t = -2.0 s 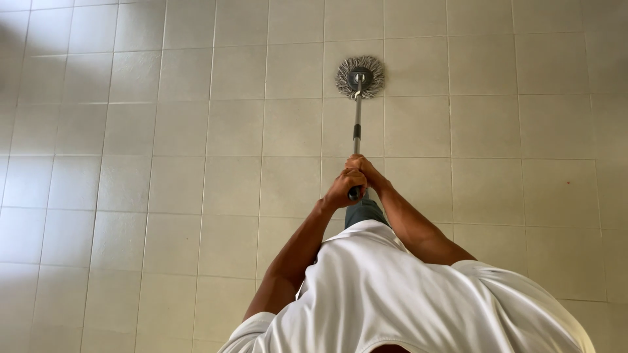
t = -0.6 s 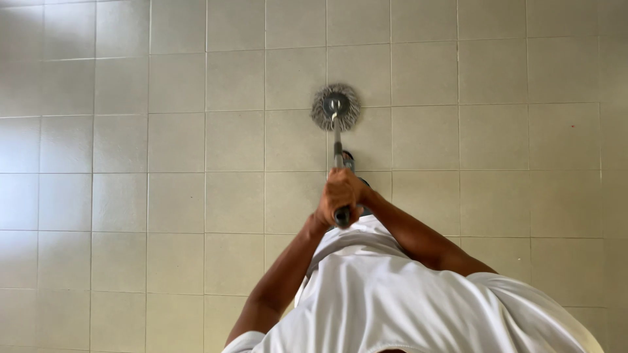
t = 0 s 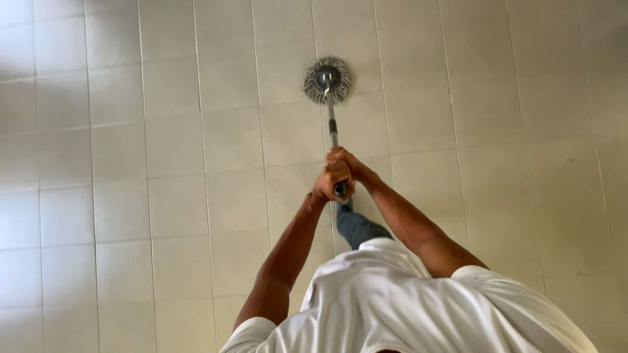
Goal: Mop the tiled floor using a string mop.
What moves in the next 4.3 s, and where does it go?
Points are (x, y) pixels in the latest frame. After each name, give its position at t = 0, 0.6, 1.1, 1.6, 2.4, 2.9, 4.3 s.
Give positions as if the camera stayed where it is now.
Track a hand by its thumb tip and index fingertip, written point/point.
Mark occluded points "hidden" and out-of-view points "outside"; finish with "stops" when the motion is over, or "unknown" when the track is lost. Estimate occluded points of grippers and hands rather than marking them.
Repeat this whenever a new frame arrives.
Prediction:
round string mop with metal handle: (332, 110) (336, 77) (328, 111) (334, 147) (327, 182) (336, 133) (326, 120)
left hand: (356, 183)/(347, 184) (358, 137)/(352, 138) (361, 192)/(353, 191) (360, 226)/(351, 228) (356, 257)/(348, 260) (362, 210)/(352, 211) (356, 196)/(347, 196)
right hand: (324, 165)/(332, 171) (331, 119)/(338, 123) (329, 172)/(338, 175) (328, 199)/(337, 203) (328, 244)/(336, 233) (328, 189)/(341, 191) (325, 173)/(334, 177)

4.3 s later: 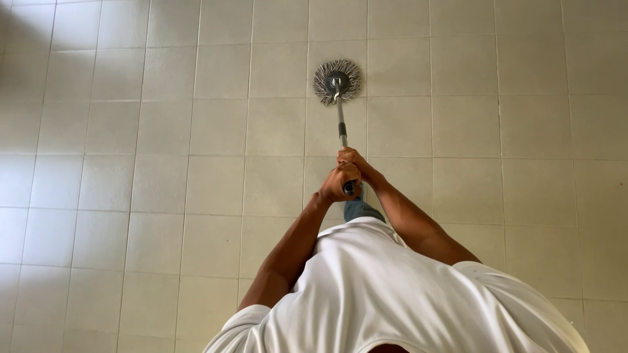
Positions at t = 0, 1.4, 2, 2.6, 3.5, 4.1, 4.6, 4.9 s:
round string mop with metal handle: (341, 112) (317, 140) (315, 73) (314, 67) (350, 117) (354, 137) (361, 105) (365, 85)
left hand: (361, 185)/(353, 185) (342, 218)/(333, 223) (326, 130)/(319, 134) (334, 137)/(330, 136) (366, 201)/(359, 200) (387, 213)/(374, 213) (388, 169)/(378, 174) (390, 155)/(381, 158)
right hand: (333, 164)/(341, 169) (316, 215)/(328, 209) (302, 127)/(308, 133) (309, 127)/(316, 130) (338, 180)/(351, 180) (347, 197)/(358, 197) (353, 168)/(363, 171) (358, 146)/(369, 150)

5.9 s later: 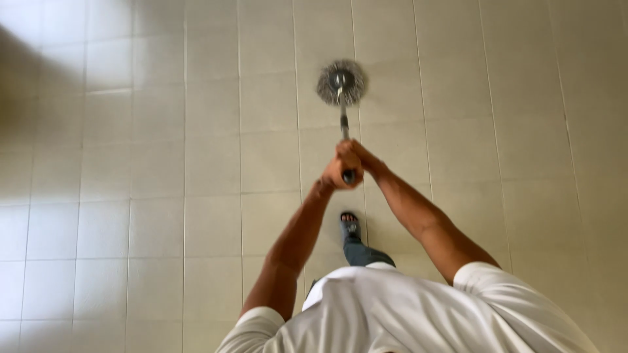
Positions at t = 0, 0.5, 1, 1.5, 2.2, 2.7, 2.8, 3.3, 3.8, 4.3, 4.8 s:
round string mop with metal handle: (343, 110) (347, 133) (349, 156) (333, 188) (339, 140) (334, 124) (335, 111) (336, 100) (342, 120) (347, 148) (345, 200)
left hand: (362, 174)/(358, 173) (373, 214)/(363, 211) (377, 246)/(369, 240) (362, 266)/(354, 265) (361, 198)/(353, 201) (359, 179)/(351, 181) (359, 175)/(352, 176) (351, 158)/(345, 158) (362, 190)/(354, 189) (369, 233)/(360, 231) (376, 284)/(367, 283)
right hand: (337, 152)/(342, 157) (341, 190)/(351, 192) (344, 212)/(353, 216) (324, 237)/(343, 242) (328, 187)/(337, 190) (332, 161)/(338, 164) (331, 161)/(339, 163) (324, 148)/(333, 150) (333, 171)/(341, 173) (338, 206)/(348, 208) (336, 254)/(352, 257)

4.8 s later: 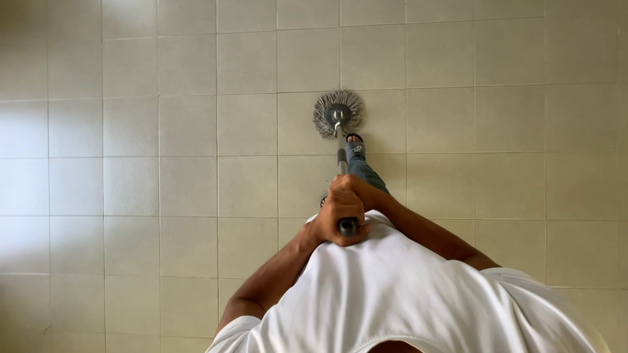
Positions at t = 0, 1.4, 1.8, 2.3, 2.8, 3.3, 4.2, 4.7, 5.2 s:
round string mop with metal handle: (341, 143) (338, 53) (343, 38) (339, 59) (341, 83) (341, 114) (343, 82) (348, 30) (350, 16)
left hand: (368, 226)/(359, 226) (366, 118)/(357, 121) (368, 100)/(361, 101) (367, 143)/(361, 143) (363, 175)/(357, 173) (369, 200)/(358, 201) (373, 170)/(363, 175) (376, 87)/(369, 94) (371, 84)/(365, 90)
right hand: (329, 199)/(345, 202) (335, 91)/(341, 102) (337, 82)/(340, 89) (336, 120)/(343, 124) (334, 146)/(340, 148) (333, 170)/(339, 174) (341, 153)/(349, 155) (344, 91)/(353, 95) (338, 105)/(346, 110)

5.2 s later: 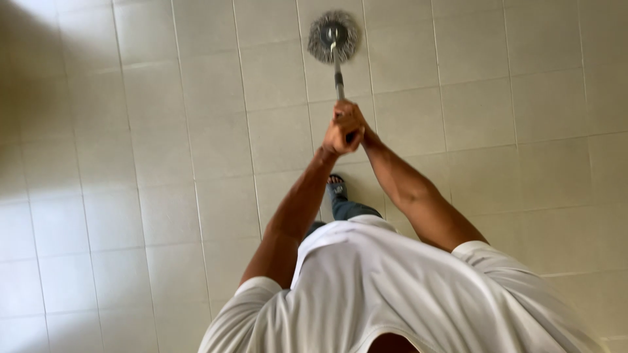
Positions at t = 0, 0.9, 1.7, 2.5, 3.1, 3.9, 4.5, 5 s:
round string mop with metal handle: (338, 66) (335, 117) (340, 137) (340, 84) (342, 81) (348, 94) (341, 140) (340, 133)
left hand: (362, 128)/(356, 133) (369, 194)/(360, 199) (383, 213)/(373, 216) (373, 150)/(366, 153) (378, 161)/(371, 162) (384, 169)/(378, 167) (383, 204)/(373, 208) (371, 188)/(361, 194)
right hand: (331, 151)/(339, 155) (329, 173)/(338, 175) (342, 190)/(356, 198) (339, 122)/(347, 135) (341, 146)/(352, 147) (350, 141)/(355, 145) (344, 183)/(354, 185) (340, 170)/(350, 182)

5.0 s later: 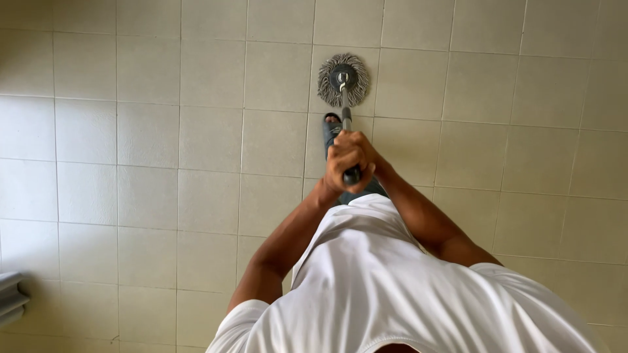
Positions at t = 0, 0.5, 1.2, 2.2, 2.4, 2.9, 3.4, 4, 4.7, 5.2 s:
round string mop with metal handle: (345, 105) (343, 67) (347, 66) (330, 118) (331, 133) (329, 119) (318, 108) (312, 55) (323, 83) (333, 111)
left hand: (372, 166)/(360, 172) (364, 132)/(354, 138) (366, 139)/(360, 142) (369, 196)/(361, 198) (367, 206)/(357, 210) (365, 199)/(357, 206) (345, 173)/(337, 179) (336, 130)/(331, 131) (344, 174)/(340, 169) (360, 204)/(355, 197)
right hand: (340, 145)/(348, 159) (335, 110)/(346, 114) (335, 122)/(345, 126) (332, 168)/(341, 175) (332, 178)/(343, 188) (329, 179)/(343, 184) (315, 148)/(328, 156) (308, 110)/(317, 114) (316, 142)/(324, 146) (331, 156)/(337, 161)

